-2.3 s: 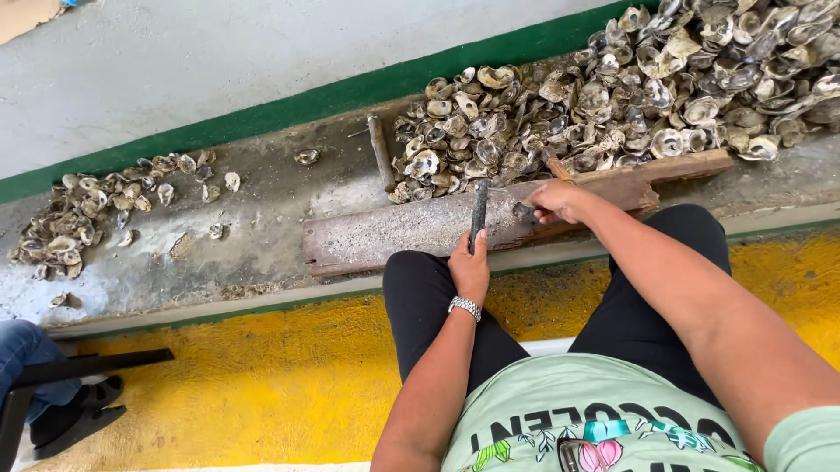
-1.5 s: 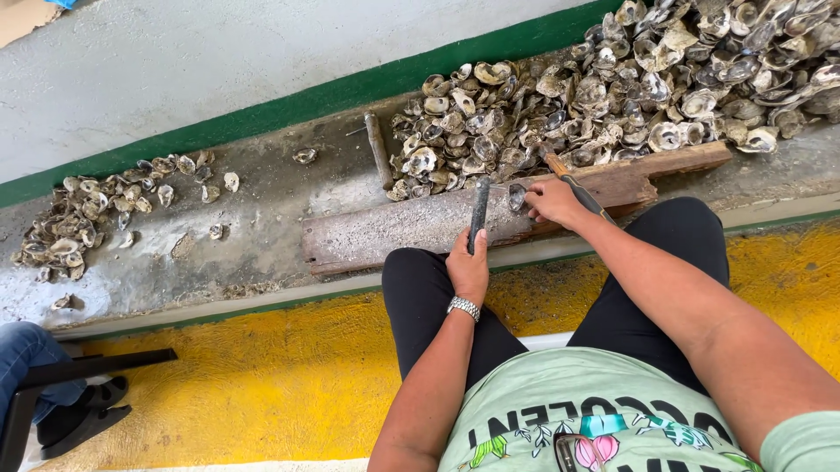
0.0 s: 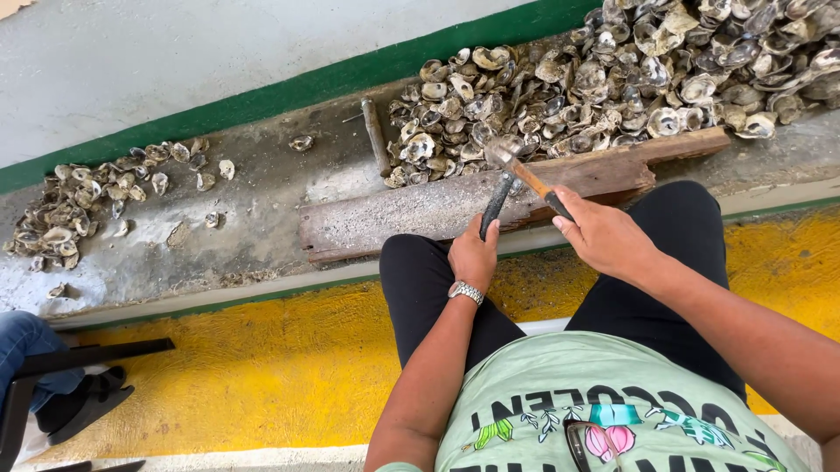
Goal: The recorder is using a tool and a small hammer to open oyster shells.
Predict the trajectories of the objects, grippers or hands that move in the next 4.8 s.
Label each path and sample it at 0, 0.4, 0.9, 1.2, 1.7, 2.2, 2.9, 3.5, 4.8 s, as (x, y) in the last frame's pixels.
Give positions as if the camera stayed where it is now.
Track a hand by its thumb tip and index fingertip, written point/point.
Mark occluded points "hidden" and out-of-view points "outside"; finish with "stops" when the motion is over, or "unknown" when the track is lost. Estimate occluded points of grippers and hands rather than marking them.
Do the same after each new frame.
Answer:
dark metal punch tool: (495, 206) (498, 208) (499, 207) (501, 206) (504, 204) (501, 206) (502, 205) (504, 204) (522, 206)
small hammer with orange and black handle: (546, 193) (552, 201) (551, 207) (558, 203) (560, 201) (555, 211) (556, 208) (558, 211) (580, 158)
small gray oyster shell: (517, 187) (517, 187) hidden hidden hidden hidden hidden hidden (553, 181)
left hand: (496, 222)/(485, 216) (499, 222)/(489, 217) (500, 223)/(488, 215) (502, 223)/(488, 215) (504, 224)/(491, 216) (502, 223)/(486, 213) (504, 221)/(488, 214) (504, 221)/(489, 213) (513, 233)/(501, 215)
right hand: (555, 217)/(558, 178) (564, 221)/(567, 185) (560, 236)/(563, 204) (570, 233)/(575, 206) (568, 232)/(575, 198) (566, 236)/(571, 207) (566, 237)/(569, 213) (565, 232)/(571, 209) (558, 184)/(549, 164)

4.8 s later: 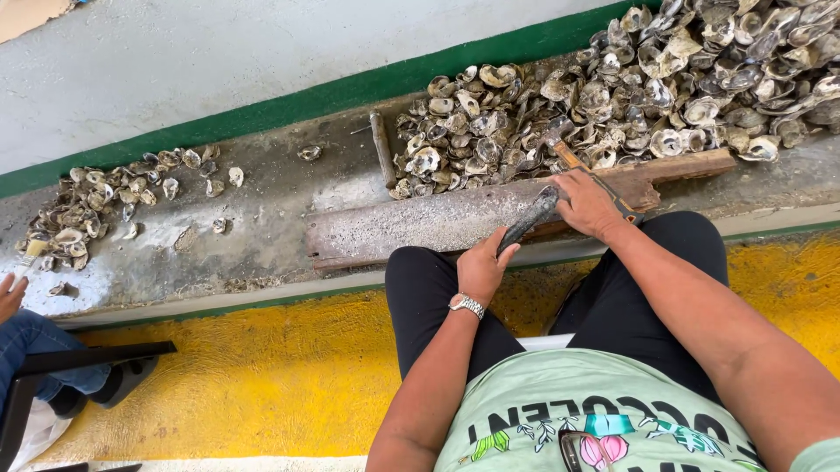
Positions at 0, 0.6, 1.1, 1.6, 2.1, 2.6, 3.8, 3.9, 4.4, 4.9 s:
dark metal punch tool: (526, 220) (516, 221) (489, 221) (490, 221) (490, 220) (487, 217) (491, 216) (493, 216) (489, 213) (483, 213)
small gray oyster shell: (556, 195) (549, 196) (568, 196) (290, 115) hidden hidden hidden hidden hidden hidden
small white oyster shell: hidden hidden hidden hidden hidden hidden hidden hidden (544, 135) (531, 204)
left hand: (517, 246)/(505, 229) (512, 241)/(500, 227) (492, 235)/(483, 233) (493, 236)/(487, 238) (494, 234)/(485, 235) (490, 233)/(485, 234) (495, 232)/(489, 232) (494, 232)/(490, 233) (492, 229)/(488, 230) (487, 229)/(479, 227)
right hand: (561, 199)/(553, 179) (553, 195)/(558, 190) (568, 198)/(568, 186) (376, 124)/(385, 76) (516, 215)/(514, 210) (559, 183)/(554, 183) (528, 146)/(527, 136) (526, 150)/(525, 139) (558, 140)/(556, 132) (564, 198)/(565, 184)

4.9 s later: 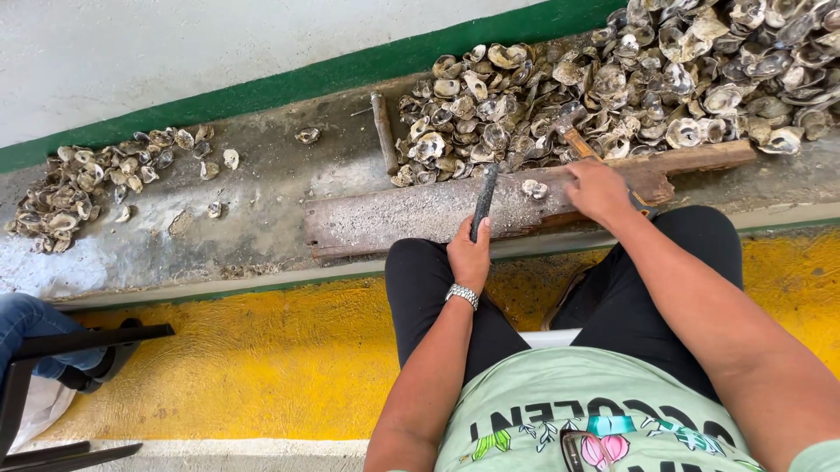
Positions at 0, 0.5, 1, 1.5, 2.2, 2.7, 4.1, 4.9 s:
dark metal punch tool: (483, 202) (495, 206) (505, 208) (507, 204) stops
small hammer with orange and black handle: (595, 163) (588, 162) (589, 199) (585, 210) (567, 213) (573, 217) (573, 222) (561, 227)
left hand: (487, 219)/(479, 217) (497, 222)/(485, 217) (504, 225)/(492, 216) stops
right hand: (567, 187)/(568, 172) (588, 196)/(598, 192) (585, 233)/(585, 240) (589, 243)/(582, 244) (586, 253)/(577, 243) (587, 252)/(581, 250) (589, 259)/(580, 254) (580, 261)/(574, 264)

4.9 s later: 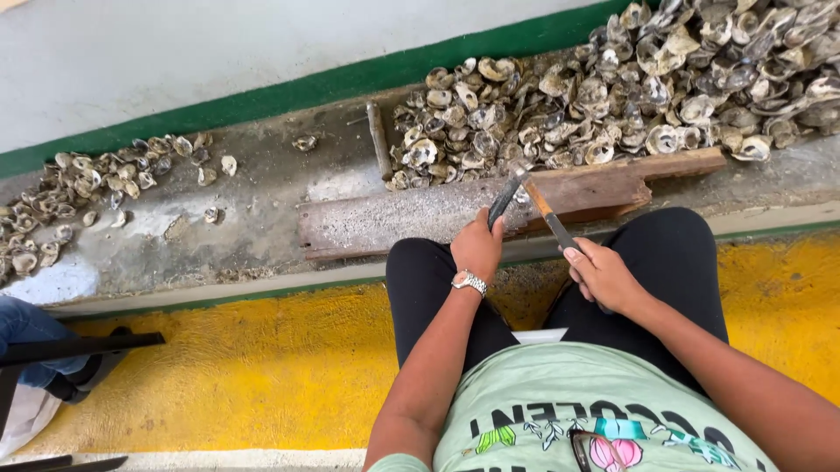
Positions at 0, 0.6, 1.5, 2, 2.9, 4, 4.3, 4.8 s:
dark metal punch tool: (503, 201) (495, 201) (517, 210) (516, 210) (494, 205) (465, 213) (467, 203) (463, 202)
small hammer with orange and black handle: (550, 218) (602, 155) (594, 165) stops
small white oyster shell: (522, 195) (522, 195) (545, 197) (544, 195) (545, 181) (110, 130) hidden hidden
left hand: (501, 219)/(486, 211) (497, 220)/(490, 219) (512, 230)/(498, 215) (512, 230)/(498, 215) (496, 224)/(484, 215) (473, 217)/(468, 217) stops
right hand: (567, 253)/(562, 257) (607, 180)/(627, 177) (546, 193)/(548, 193) (548, 193)/(549, 191) (549, 186)/(547, 187) (461, 188)/(456, 189) (537, 212)/(533, 211) (525, 167)/(522, 164)

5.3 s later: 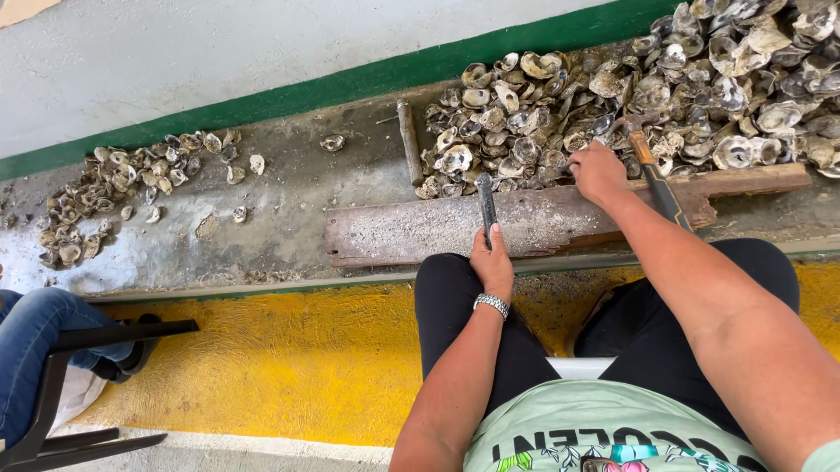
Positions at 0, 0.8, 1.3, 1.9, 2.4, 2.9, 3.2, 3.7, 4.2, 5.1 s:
dark metal punch tool: (487, 211) (480, 211) (483, 209) (482, 209) (482, 211) (506, 208) (526, 213) (531, 213) stops
small hammer with orange and black handle: (655, 180) (655, 180) (655, 180) (655, 180) (655, 180) (655, 180) (649, 170) (646, 221) (590, 247) (609, 259)
pearly bluish oyster shell: hidden hidden hidden hidden (509, 170) (550, 192) stops
left hand: (496, 226)/(498, 231) (491, 226)/(489, 225) (492, 223)/(491, 226) (492, 225)/(488, 224) (492, 226)/(488, 224) (511, 225)/(503, 223) (528, 233)/(516, 225) (531, 232)/(517, 223) stops
right hand: (572, 167)/(571, 165) (515, 189)/(514, 185) (565, 149)/(560, 143) (527, 168)/(525, 171) (514, 174)/(513, 168) (598, 196)/(603, 177) (645, 191)/(667, 171) (630, 252)/(631, 245) (598, 280)/(604, 256) (612, 285)/(620, 254)

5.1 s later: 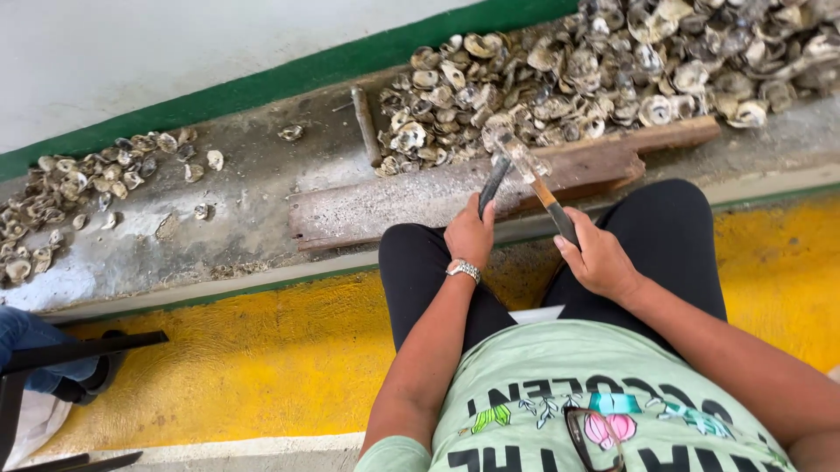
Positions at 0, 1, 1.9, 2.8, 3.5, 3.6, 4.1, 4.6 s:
dark metal punch tool: (492, 185) (492, 186) (484, 190) (493, 179) (464, 186) (462, 189) (477, 188) (507, 201)
small hammer with orange and black handle: (551, 206) (554, 201) (574, 136) (574, 145) stops
pearly bluish oyster shell: (502, 161) (502, 161) (502, 161) (561, 175) (575, 180) (520, 175) (106, 132) hidden
left hand: (493, 202)/(479, 194) (492, 205)/(477, 199) (488, 205)/(478, 200) (498, 200)/(483, 185) (467, 201)/(476, 208) (465, 202)/(474, 210) (481, 203)/(474, 203) (508, 215)/(494, 206)
right hand: (560, 238)/(566, 209) (562, 236)/(569, 209) (582, 164)/(596, 144) (558, 172)/(560, 164) (578, 170)/(576, 165) (577, 167)/(578, 168) (482, 147)/(480, 144) (528, 168)/(521, 171)

